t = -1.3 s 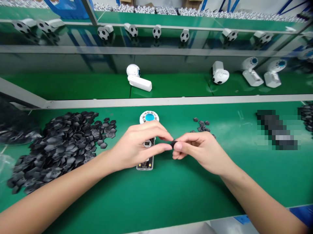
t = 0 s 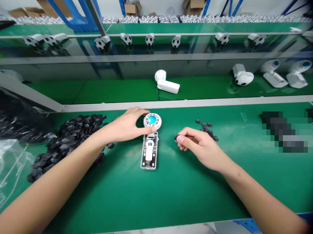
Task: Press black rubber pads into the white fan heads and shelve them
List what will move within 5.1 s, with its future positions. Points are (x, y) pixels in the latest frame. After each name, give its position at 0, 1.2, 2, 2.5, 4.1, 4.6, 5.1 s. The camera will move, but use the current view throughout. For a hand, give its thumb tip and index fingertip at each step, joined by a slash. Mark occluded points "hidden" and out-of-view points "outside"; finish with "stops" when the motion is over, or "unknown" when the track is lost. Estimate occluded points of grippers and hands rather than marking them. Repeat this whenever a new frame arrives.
white handheld fan: (151, 140) (150, 140) (163, 150) (166, 153) (145, 139) (67, 98) hidden
left hand: (155, 128)/(151, 115) (150, 130)/(152, 113) (172, 134)/(168, 120) (180, 143)/(171, 121) (161, 125)/(155, 104) unknown
right hand: (177, 137)/(179, 144) (176, 139)/(176, 146) (172, 141)/(173, 144) (172, 139)/(174, 143) (197, 120)/(191, 121) (114, 184)/(103, 178) (98, 189)/(104, 187)

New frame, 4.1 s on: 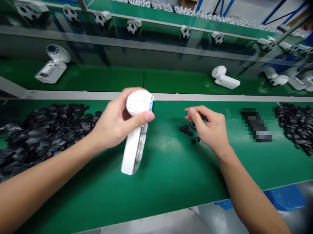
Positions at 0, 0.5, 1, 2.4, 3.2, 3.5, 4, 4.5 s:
white handheld fan: (137, 130) (32, 71) hidden (150, 129) (150, 125) (147, 122) (152, 125) (154, 123)
black rubber pad: hidden hidden hidden hidden hidden hidden (187, 116) (163, 141)
right hand: (190, 113)/(184, 114) (101, 179)/(89, 174) (82, 185)/(90, 183) (161, 137)/(167, 139) (199, 105)/(192, 113) (191, 115)/(191, 113) (187, 118)/(186, 118) (164, 143)/(167, 142)

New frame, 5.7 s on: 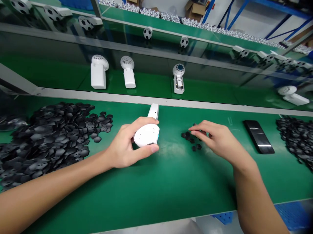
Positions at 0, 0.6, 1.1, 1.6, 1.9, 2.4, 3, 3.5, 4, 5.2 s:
white handheld fan: (149, 129) (151, 129) (157, 120) (162, 121) (161, 126) (158, 118) (164, 124) (173, 133) (213, 172) (178, 69)
white handheld fan: (99, 72) (99, 72) (99, 72) (99, 72) (99, 72) (99, 72) (99, 72) (99, 72) (99, 72) (210, 68)
black rubber pad: hidden hidden (164, 147) (164, 157) (160, 151) (154, 142) hidden hidden hidden hidden
left hand: (157, 144)/(157, 125) (161, 150)/(161, 129) (163, 156)/(168, 132) (171, 167)/(172, 145) (161, 150)/(164, 140) (159, 144)/(156, 112) (160, 150)/(163, 128) (172, 158)/(167, 133) (171, 161)/(176, 143) (205, 67)/(199, 69)
right hand: (193, 132)/(189, 131) (176, 139)/(176, 143) (164, 149)/(166, 151) (160, 158)/(169, 162) (187, 137)/(183, 140) (190, 133)/(186, 133) (169, 144)/(168, 145) (162, 147)/(165, 138) (168, 156)/(180, 165) (216, 101)/(218, 94)

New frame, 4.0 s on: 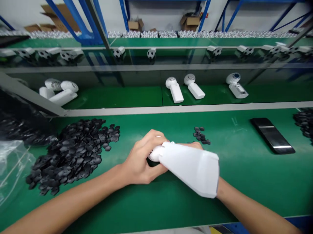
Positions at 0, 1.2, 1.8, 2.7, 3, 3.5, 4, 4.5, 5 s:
white handheld fan: (183, 164) (164, 84) stops
white handheld fan: (175, 90) (182, 84) (161, 149) (159, 152) (161, 152) (163, 154) (163, 154) (162, 156) (155, 160)
white handheld fan: (194, 86) (194, 86) (226, 112) (230, 119) stops
left hand: (170, 164)/(171, 146) (197, 74)/(192, 76) (171, 157)/(167, 146) (160, 129)/(161, 127) (161, 128)/(161, 123) (167, 134)/(163, 123) (165, 131)/(163, 124) (170, 140)/(162, 125) (170, 145)/(167, 129)
right hand: (168, 160)/(180, 168) (216, 102)/(217, 96) (234, 121)/(238, 110) (167, 142)/(169, 142) (166, 140)/(169, 141) (167, 139)/(168, 141) (168, 140)/(169, 141) (168, 139)/(169, 143) (195, 134)/(191, 135)

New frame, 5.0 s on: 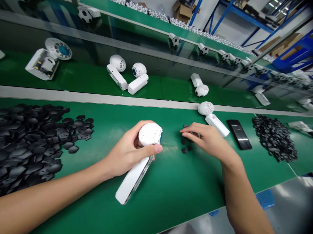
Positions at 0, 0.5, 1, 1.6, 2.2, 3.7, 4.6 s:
white handheld fan: (140, 161) (137, 151) (157, 139) (159, 142) (154, 142) (152, 127) (147, 126)
black rubber pad: (152, 136) (146, 133) hidden hidden hidden hidden hidden
left hand: (164, 148)/(158, 128) (148, 120)/(150, 118) (166, 153)/(163, 118) (173, 163)/(168, 126) (168, 157)/(164, 133) (157, 152)/(158, 124) (155, 141)/(153, 121)
right hand: (186, 134)/(181, 134) (183, 139)/(188, 147) (172, 153)/(171, 157) (164, 152)/(166, 159) (194, 122)/(188, 124) (159, 152)/(159, 153) (192, 123)/(190, 128)

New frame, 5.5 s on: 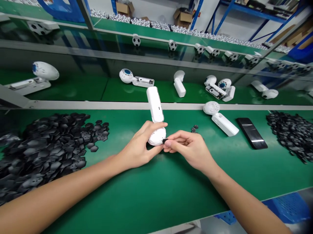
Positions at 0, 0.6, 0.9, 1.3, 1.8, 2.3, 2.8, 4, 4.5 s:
white handheld fan: (156, 117) (160, 121) (158, 120) (156, 122) (163, 118) (166, 122) (173, 128) hidden hidden
white handheld fan: (34, 79) (34, 79) (34, 79) (34, 79) (34, 79) (34, 79) (34, 79) (130, 82) (145, 143)
white handheld fan: (136, 79) (136, 79) (136, 79) (136, 79) (136, 79) (136, 79) (136, 79) (200, 80) (234, 94)
left hand: (161, 144)/(167, 126) (172, 155)/(168, 138) (164, 138)/(163, 134) (161, 138)/(152, 109) (164, 142)/(163, 123) (166, 147)/(164, 127) (172, 150)/(167, 133) (138, 85)/(129, 82) (147, 139)/(157, 136)
right hand: (165, 143)/(167, 144) (161, 147)/(168, 152) (191, 123)/(187, 129) (199, 126)/(196, 126) (164, 138)/(167, 140) (161, 139)/(168, 143) (162, 144)/(163, 147) (206, 81)/(208, 73) (224, 92)/(225, 93)

